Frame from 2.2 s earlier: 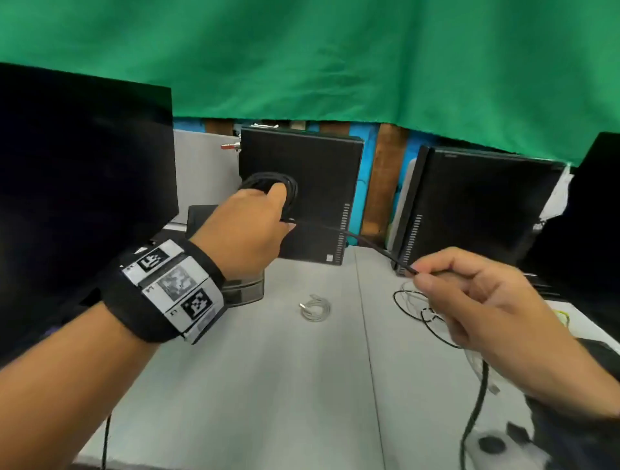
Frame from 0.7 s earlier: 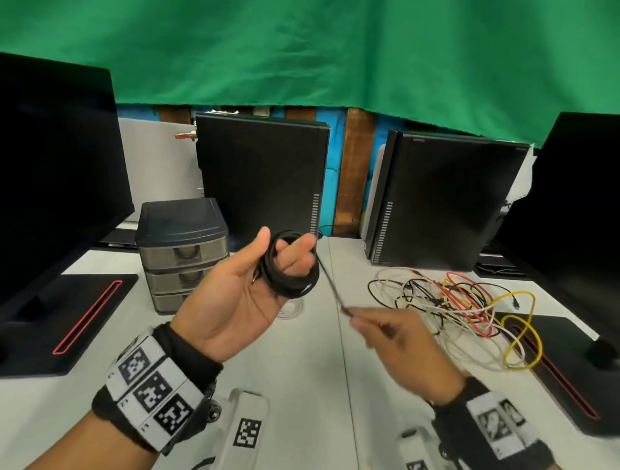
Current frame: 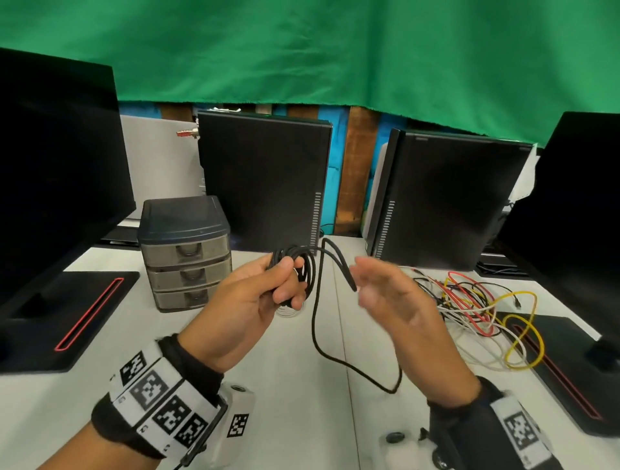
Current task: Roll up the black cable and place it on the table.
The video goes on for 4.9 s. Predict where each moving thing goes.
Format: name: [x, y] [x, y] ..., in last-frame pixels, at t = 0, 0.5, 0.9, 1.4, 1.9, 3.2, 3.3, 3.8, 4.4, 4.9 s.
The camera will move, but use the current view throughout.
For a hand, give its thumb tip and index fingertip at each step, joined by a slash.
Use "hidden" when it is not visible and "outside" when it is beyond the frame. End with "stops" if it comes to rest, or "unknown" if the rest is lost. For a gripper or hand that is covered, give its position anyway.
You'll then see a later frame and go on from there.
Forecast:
black cable: [302, 273] [310, 302] [306, 331] [319, 357] [293, 321] [274, 283] [250, 265] [309, 338] [301, 357] [286, 341]
left hand: [287, 261]/[302, 269] [305, 288]/[325, 300] [309, 304]/[326, 332] [311, 323]/[317, 352] [275, 285]/[280, 307] [240, 265]/[275, 270] [211, 251]/[247, 250] [277, 318]/[291, 366] [280, 312]/[293, 346] [262, 287]/[272, 339]
right hand: [365, 298]/[354, 264] [303, 323]/[299, 284] [298, 354]/[298, 298] [334, 286]/[311, 273] [356, 276]/[360, 302] [335, 332]/[317, 323] [308, 384]/[290, 369] [321, 309]/[319, 336] [321, 329]/[311, 346] [314, 316]/[305, 319]

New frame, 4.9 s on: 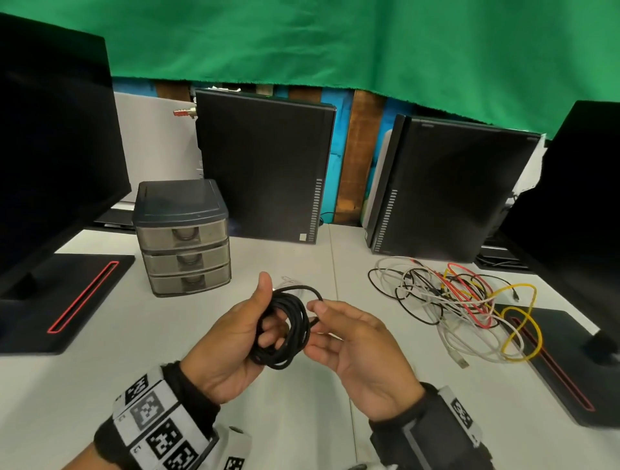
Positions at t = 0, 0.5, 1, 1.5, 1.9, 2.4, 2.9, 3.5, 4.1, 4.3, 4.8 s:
black cable: [285, 328] [289, 336] [289, 350] [294, 334] [280, 330] [280, 330] [279, 326] [270, 313] [261, 311] [267, 313] [290, 321]
left hand: [262, 272]/[271, 326] [278, 282]/[292, 340] [302, 298]/[302, 343] [303, 297]/[300, 332] [287, 288]/[284, 330] [295, 299]/[292, 337] [292, 298]/[286, 329] [280, 282]/[278, 320] [264, 267]/[250, 312] [267, 261]/[247, 316] [295, 287]/[295, 318]
right hand: [314, 304]/[305, 306] [324, 298]/[315, 300] [312, 319]/[299, 322] [305, 331]/[310, 304] [286, 339]/[280, 344] [281, 368]/[282, 351] [282, 345]/[274, 334] [269, 355]/[271, 330] [283, 321]/[274, 308] [274, 366]/[266, 355] [303, 326]/[312, 349]

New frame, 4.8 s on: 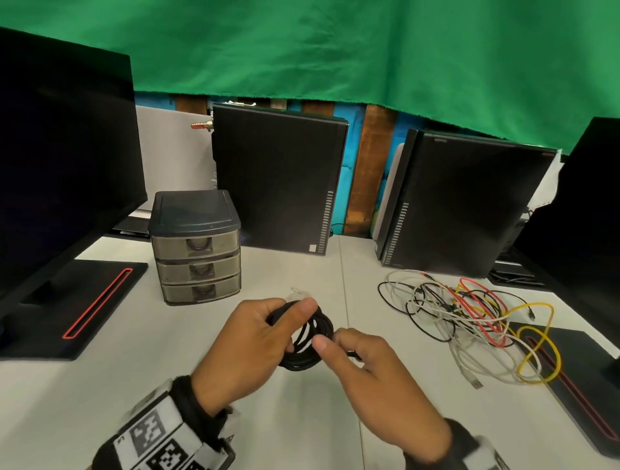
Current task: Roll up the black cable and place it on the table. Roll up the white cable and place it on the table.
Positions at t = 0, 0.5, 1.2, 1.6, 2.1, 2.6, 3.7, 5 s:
black cable: [301, 336] [316, 324] [352, 317] [327, 305] [330, 303] [326, 304] [343, 297] [343, 297]
left hand: [307, 302]/[306, 333] [320, 310]/[327, 308] [295, 319]/[296, 325] [294, 320]/[296, 325] [298, 325]/[300, 330] [305, 330]/[308, 333] [318, 337]/[322, 334] [428, 251]/[429, 255]
right hand: [314, 342]/[323, 365] [320, 333]/[313, 326] [362, 308]/[359, 312] [337, 296]/[342, 304] [345, 281]/[349, 292] [306, 327]/[315, 299] [417, 294]/[424, 302] [459, 363]/[460, 352]

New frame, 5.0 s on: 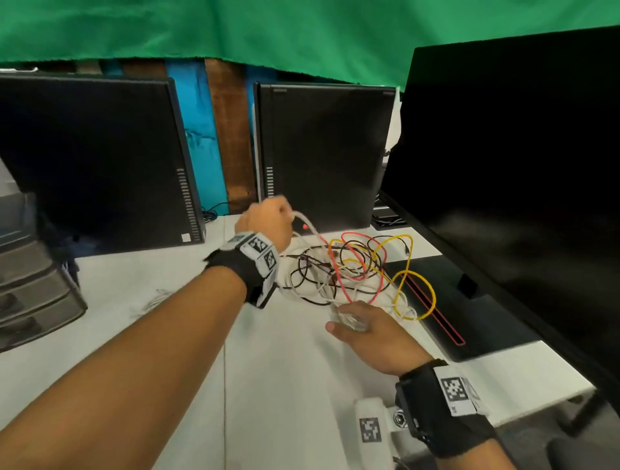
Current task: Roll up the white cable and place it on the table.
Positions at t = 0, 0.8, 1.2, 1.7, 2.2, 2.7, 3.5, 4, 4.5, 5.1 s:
white network cable: [315, 262] [346, 60] [272, 35] [216, 67] [228, 313] [229, 326] [120, 341] [49, 392] [73, 394] [86, 360]
left hand: [288, 214]/[291, 218] outside outside [113, 31]/[131, 36] [243, 251]/[250, 249] [199, 323]/[235, 335] [68, 369]/[70, 410] [9, 315]/[55, 327] [38, 384]/[106, 416] [119, 347]/[154, 368]
right hand: [325, 322]/[333, 307] [316, 200]/[322, 172] [339, 81]/[331, 112] [354, 108]/[358, 49] [217, 345]/[203, 332] [267, 288]/[254, 290] [196, 306]/[183, 299] [68, 462]/[73, 443] [99, 367]/[91, 379] [76, 468]/[57, 466]

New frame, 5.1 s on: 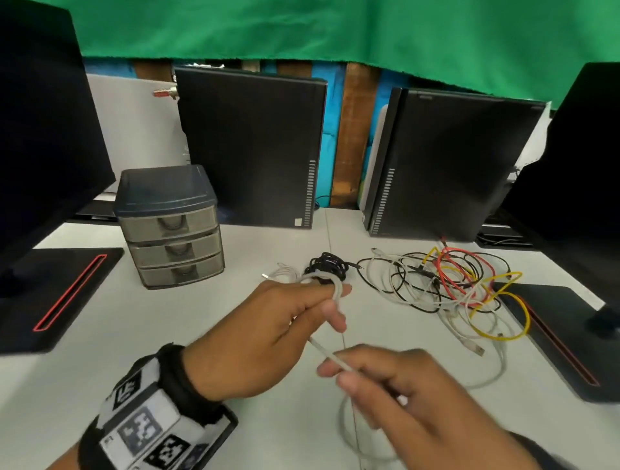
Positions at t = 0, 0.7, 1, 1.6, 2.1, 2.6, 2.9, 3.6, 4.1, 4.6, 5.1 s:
white network cable: [318, 305] [319, 288] [267, 305] [258, 331] [232, 276] [229, 293] [233, 301] [235, 279] [298, 386] hidden [375, 345]
left hand: [331, 302]/[345, 326] [300, 264]/[328, 250] [295, 318]/[284, 339] [275, 297]/[302, 343] [224, 235]/[268, 236] [229, 241]/[263, 250] [240, 246]/[266, 258] [229, 240]/[281, 235] [336, 323]/[331, 384] [372, 321]/[340, 402] [351, 287]/[339, 353]
right hand: [349, 383]/[319, 379] [311, 380]/[287, 362] [322, 347]/[312, 362] [303, 339]/[289, 300] [270, 385]/[250, 389] [283, 436]/[296, 428] [305, 397]/[322, 398] [290, 357]/[266, 349] [346, 372]/[329, 369] [376, 357]/[364, 347] [353, 345]/[351, 312]

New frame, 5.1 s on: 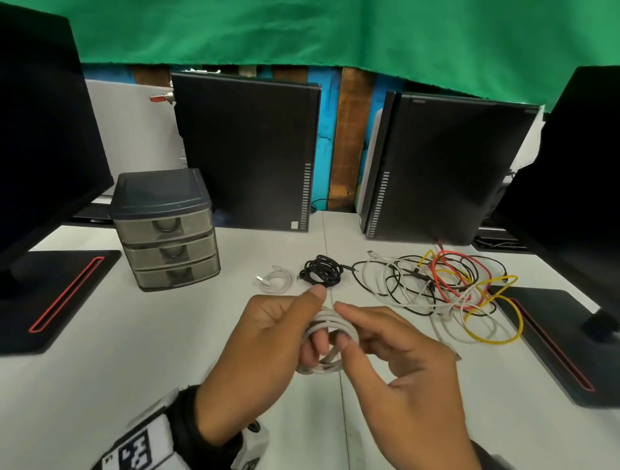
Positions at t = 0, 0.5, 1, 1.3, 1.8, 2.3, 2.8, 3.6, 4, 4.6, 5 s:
white network cable: [326, 342] [257, 334] [241, 348] [246, 349] [257, 347] [233, 352] [265, 316] [263, 308] hidden hidden hidden
white USB cable: [422, 291] [422, 291] [422, 291] [422, 291] [422, 291] [422, 291] [422, 291] [422, 291] [422, 291] [399, 303] [395, 302]
left hand: [335, 288]/[323, 354] [300, 315]/[307, 305] [271, 326]/[275, 333] [268, 344]/[277, 333] [279, 334]/[292, 322] [268, 337]/[285, 309] [246, 305]/[243, 267] [259, 318]/[260, 304] [294, 329]/[293, 313] [315, 333]/[314, 317] [312, 331]/[313, 316]
right hand: [337, 347]/[334, 313] [301, 333]/[291, 314] [279, 328]/[265, 309] [286, 328]/[277, 304] [285, 327]/[271, 299] [277, 337]/[271, 331] [293, 304]/[291, 308] [328, 296]/[339, 312] [370, 312]/[379, 311] [396, 285]/[402, 293] [409, 288]/[418, 291]

